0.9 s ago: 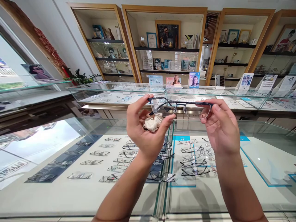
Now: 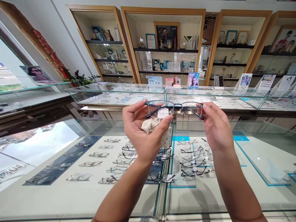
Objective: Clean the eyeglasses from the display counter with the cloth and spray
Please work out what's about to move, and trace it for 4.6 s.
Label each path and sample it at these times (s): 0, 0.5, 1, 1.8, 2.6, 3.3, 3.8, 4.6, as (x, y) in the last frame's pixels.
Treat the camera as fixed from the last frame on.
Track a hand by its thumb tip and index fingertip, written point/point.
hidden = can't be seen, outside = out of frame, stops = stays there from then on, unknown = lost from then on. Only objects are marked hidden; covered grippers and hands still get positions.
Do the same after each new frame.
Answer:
left hand: (174, 115)/(148, 104) (168, 111)/(150, 97) (168, 111)/(150, 97) (171, 112)/(146, 102) (170, 112)/(147, 101) (173, 113)/(150, 102) (174, 115)/(148, 103) (176, 114)/(149, 104)
right hand: (202, 104)/(200, 108) (202, 105)/(200, 107) (202, 105)/(199, 107) (202, 104)/(198, 107) (203, 105)/(200, 105) (204, 104)/(201, 105) (204, 104)/(200, 105) (201, 102)/(196, 102)

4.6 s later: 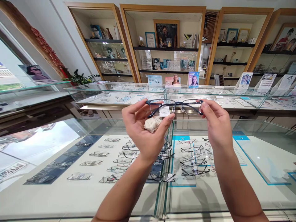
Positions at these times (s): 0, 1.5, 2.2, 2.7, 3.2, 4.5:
dark blue-framed eyeglasses: (178, 106) (181, 108) (192, 109) (169, 154) (171, 153) hidden
beige cleaning cloth: (153, 125) (173, 151) (141, 171) (104, 190) (106, 189) (110, 188)
left hand: (176, 114)/(149, 103) (181, 111)/(185, 120) (141, 134)/(145, 131) (94, 164)/(92, 165) (103, 162)/(101, 163) (106, 161)/(105, 163)
right hand: (202, 102)/(197, 102) (184, 118)/(185, 116) (192, 121)/(195, 121) (172, 155)/(174, 157) (168, 158)/(170, 156) (162, 147)/(165, 143)

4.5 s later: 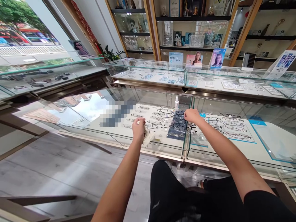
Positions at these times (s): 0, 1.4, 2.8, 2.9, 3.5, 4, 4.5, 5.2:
beige cleaning cloth: (148, 136) (190, 123) (187, 124) (187, 124) (183, 120) (193, 126) (194, 126) (211, 154)
thin silver-framed eyeglasses: (189, 121) (201, 116) (198, 118) (198, 118) (210, 112) (210, 109) (227, 102) (233, 102)
left hand: (145, 119)/(144, 120) (198, 110)/(194, 115) (198, 114)/(195, 114) (197, 113)/(195, 113) (184, 101)/(182, 103) (196, 112)/(202, 109) (198, 113)/(204, 106) (211, 135)/(216, 129)
right hand: (182, 118)/(184, 116) (207, 111)/(203, 112) (202, 110)/(201, 115) (203, 110)/(202, 114) (212, 107)/(212, 112) (213, 107)/(211, 111) (227, 102)/(224, 107) (237, 100)/(234, 103)

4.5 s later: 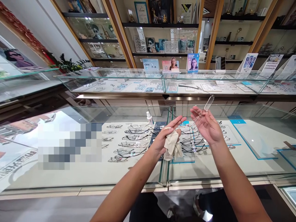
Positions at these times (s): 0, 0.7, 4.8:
beige cleaning cloth: (173, 144) (197, 178) hidden
thin silver-framed eyeglasses: (204, 112) (211, 110) hidden
left hand: (175, 128)/(182, 117) (194, 151)/(199, 141) unknown
right hand: (204, 112)/(203, 116) (215, 108)/(213, 111) unknown

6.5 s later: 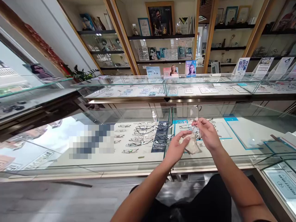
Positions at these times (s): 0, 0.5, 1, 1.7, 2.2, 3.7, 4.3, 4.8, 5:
beige cleaning cloth: (191, 144) (189, 152) (176, 171) (178, 146) (178, 150) (169, 108) (151, 105) (125, 131) (127, 124)
thin silver-framed eyeglasses: (195, 121) (203, 124) (208, 130) (185, 138) (184, 136) (175, 98) (183, 95) (180, 96) (179, 97)
left hand: (190, 137)/(189, 133) (190, 145)/(186, 138) (176, 145)/(173, 141) (182, 126)/(176, 122) (183, 129)/(180, 132) (175, 106)/(180, 111) (154, 98)/(153, 108) (118, 112)/(101, 116) (141, 110)/(136, 107)
right hand: (197, 120)/(196, 125) (201, 125)/(200, 128) (208, 132)/(205, 134) (185, 138)/(184, 143) (185, 139)/(185, 144) (175, 96)/(175, 103) (183, 94)/(183, 101) stops

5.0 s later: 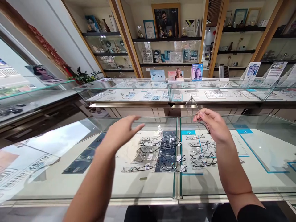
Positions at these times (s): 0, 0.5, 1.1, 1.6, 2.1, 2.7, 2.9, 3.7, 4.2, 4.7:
thin silver-framed eyeglasses: (195, 113) (189, 123) (189, 122) (175, 113) (177, 112) (181, 110) stops
left hand: (146, 125)/(140, 119) (190, 131)/(184, 109) (187, 128)/(177, 110) (171, 117)/(156, 104) (173, 116)/(159, 105) (171, 116)/(162, 102) (171, 116)/(162, 103) (172, 118)/(160, 104) stops
right hand: (199, 111)/(198, 119) (194, 122)/(198, 131) (201, 120)/(198, 125) (189, 121)/(195, 109) (192, 118)/(196, 107) (196, 115)/(198, 105) stops

